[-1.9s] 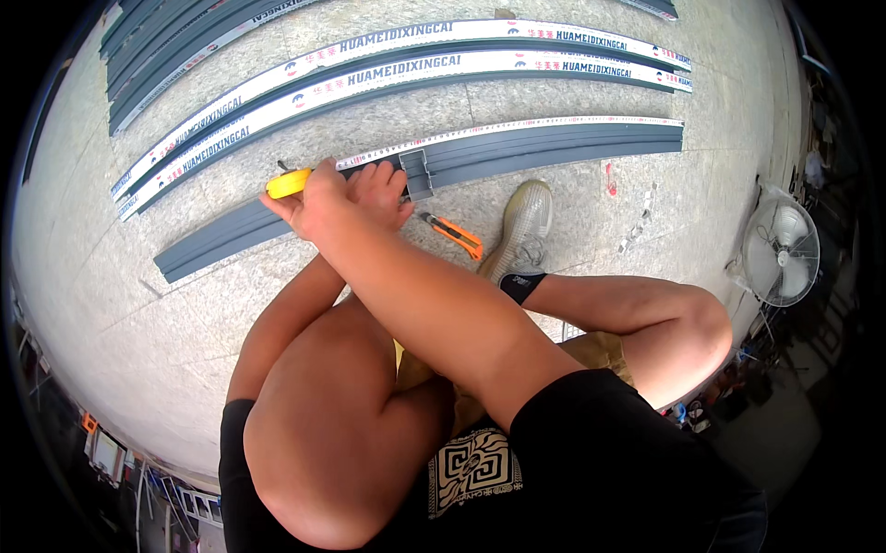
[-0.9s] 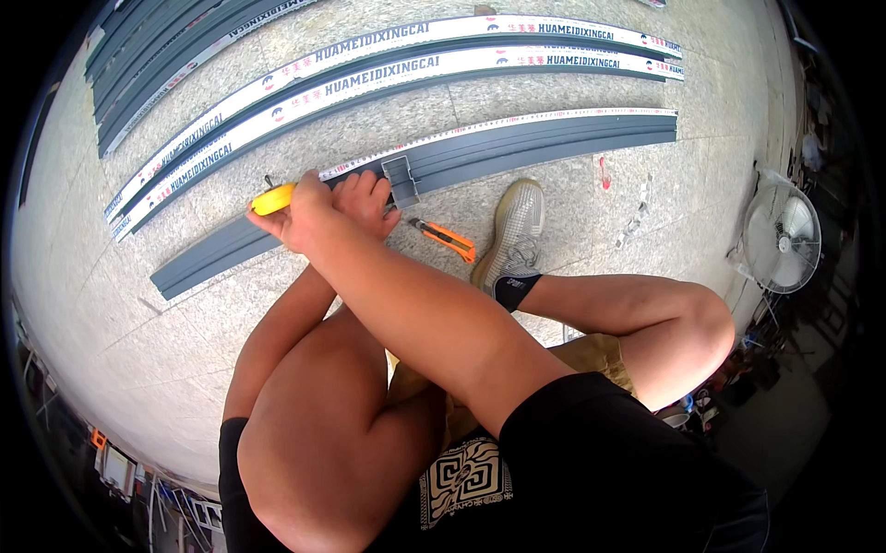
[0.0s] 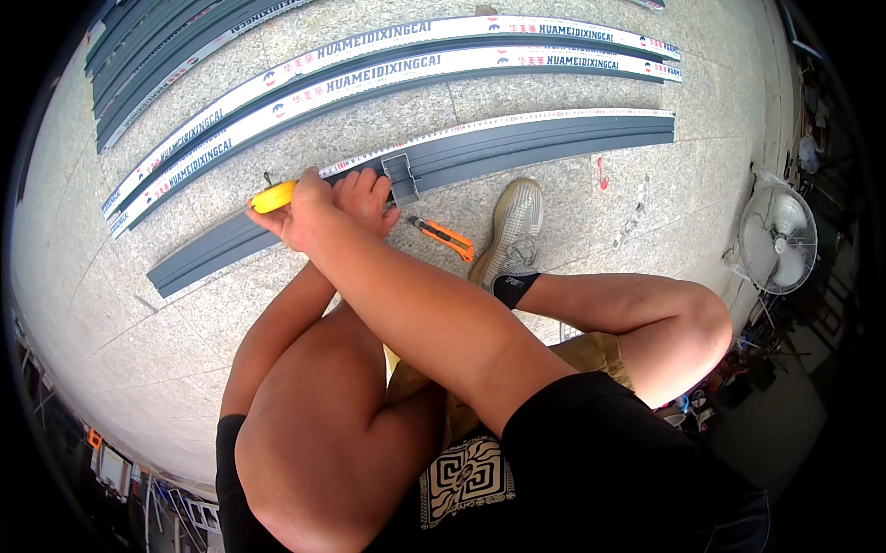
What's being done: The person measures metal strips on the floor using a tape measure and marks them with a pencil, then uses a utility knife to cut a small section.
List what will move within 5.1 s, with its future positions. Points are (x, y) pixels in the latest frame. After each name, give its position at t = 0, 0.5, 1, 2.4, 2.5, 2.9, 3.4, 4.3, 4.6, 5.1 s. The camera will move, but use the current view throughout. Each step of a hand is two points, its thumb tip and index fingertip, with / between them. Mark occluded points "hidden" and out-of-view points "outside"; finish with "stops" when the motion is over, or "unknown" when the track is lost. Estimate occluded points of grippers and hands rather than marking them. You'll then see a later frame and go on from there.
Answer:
yellow tape measure: (274, 198) (414, 189) (540, 219) (511, 222) (505, 222) (458, 202) (524, 158) (491, 158) (480, 145) (482, 134)
left hand: (391, 211)/(380, 192) (390, 209)/(382, 189) (388, 224)/(379, 204) (389, 245)/(360, 212) (372, 237)/(346, 205) (284, 218)/(314, 210) (190, 249)/(204, 243) (200, 249)/(216, 249) (203, 246)/(216, 249) (380, 238)/(364, 204)
right hand: (312, 163)/(274, 181) (464, 159)/(409, 159) (569, 183)/(540, 182) (502, 209)/(504, 215) (489, 210)/(498, 210) (442, 203)/(452, 196) (507, 159)/(521, 154) (471, 155)/(487, 149) (471, 145)/(488, 140) (460, 134)/(477, 128)

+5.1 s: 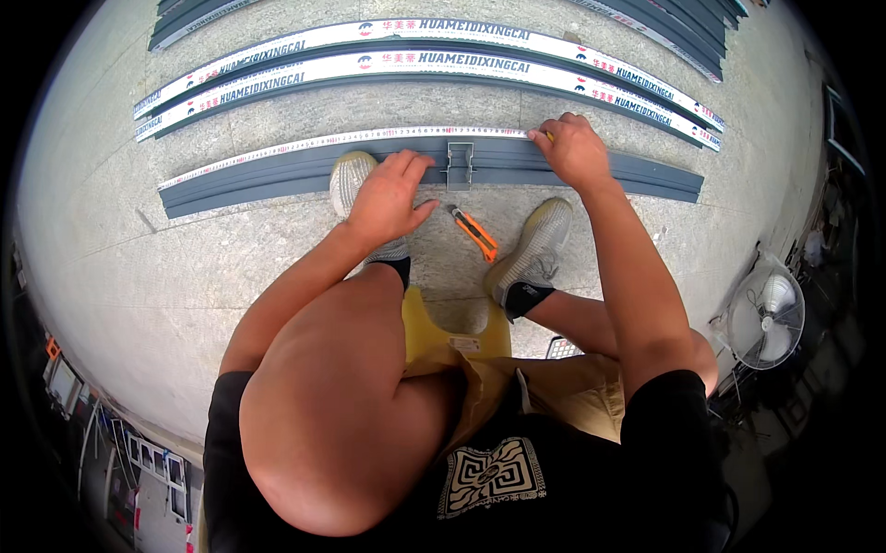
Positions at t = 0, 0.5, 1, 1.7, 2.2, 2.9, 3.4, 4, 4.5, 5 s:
yellow tape measure: (550, 137) (551, 137) (550, 137) (552, 135) (553, 135) (553, 135) (553, 134) (552, 131) (565, 135) (525, 180)
left hand: (433, 198)/(431, 161) (449, 189)/(443, 159) (444, 185)/(443, 165) stops
right hand: (533, 130)/(545, 131) (535, 128)/(547, 130) (535, 130)/(547, 133) (535, 128)/(546, 131) (535, 129)/(546, 131) (535, 129)/(548, 132) (536, 127)/(548, 130) (535, 126)/(547, 128) (534, 133)/(549, 134) (490, 176)/(522, 165)

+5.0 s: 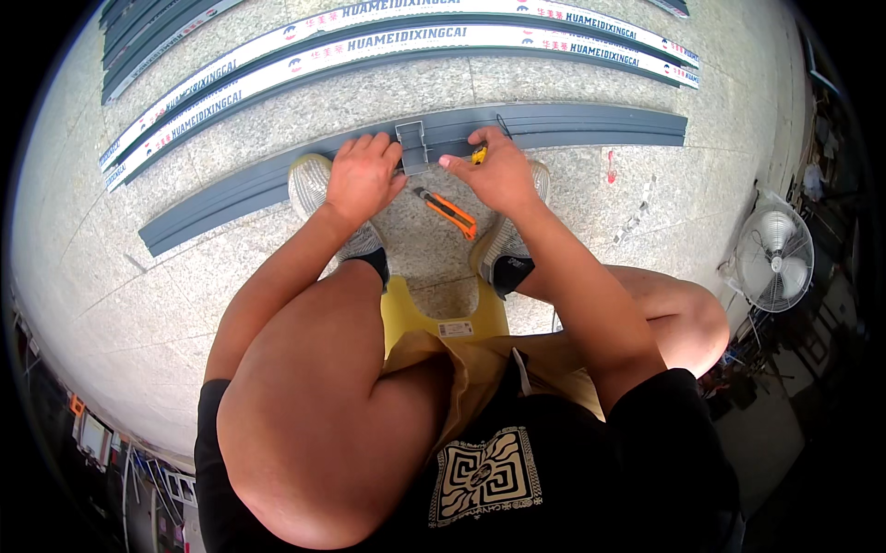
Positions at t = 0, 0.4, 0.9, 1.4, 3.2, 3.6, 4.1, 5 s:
yellow tape measure: (479, 155) (458, 146) (457, 147) (454, 146) (437, 263) stops
orange utility knife: (448, 212) (448, 212) (448, 212) (448, 212) (484, 141) (435, 114) (425, 65) (431, 107)
left hand: (398, 175)/(395, 157) (399, 173)/(395, 156) (410, 168)/(405, 108) (406, 167)/(410, 110) (409, 165)/(414, 111) (407, 162)/(412, 109) (408, 162)/(416, 106) (403, 165)/(408, 110)
right hand: (443, 158)/(479, 138) (425, 148)/(460, 131) (426, 148)/(461, 133) (424, 150)/(457, 136) (506, 147)/(499, 134) (449, 100)/(454, 104) (430, 59)/(439, 57) (448, 91)/(449, 95)

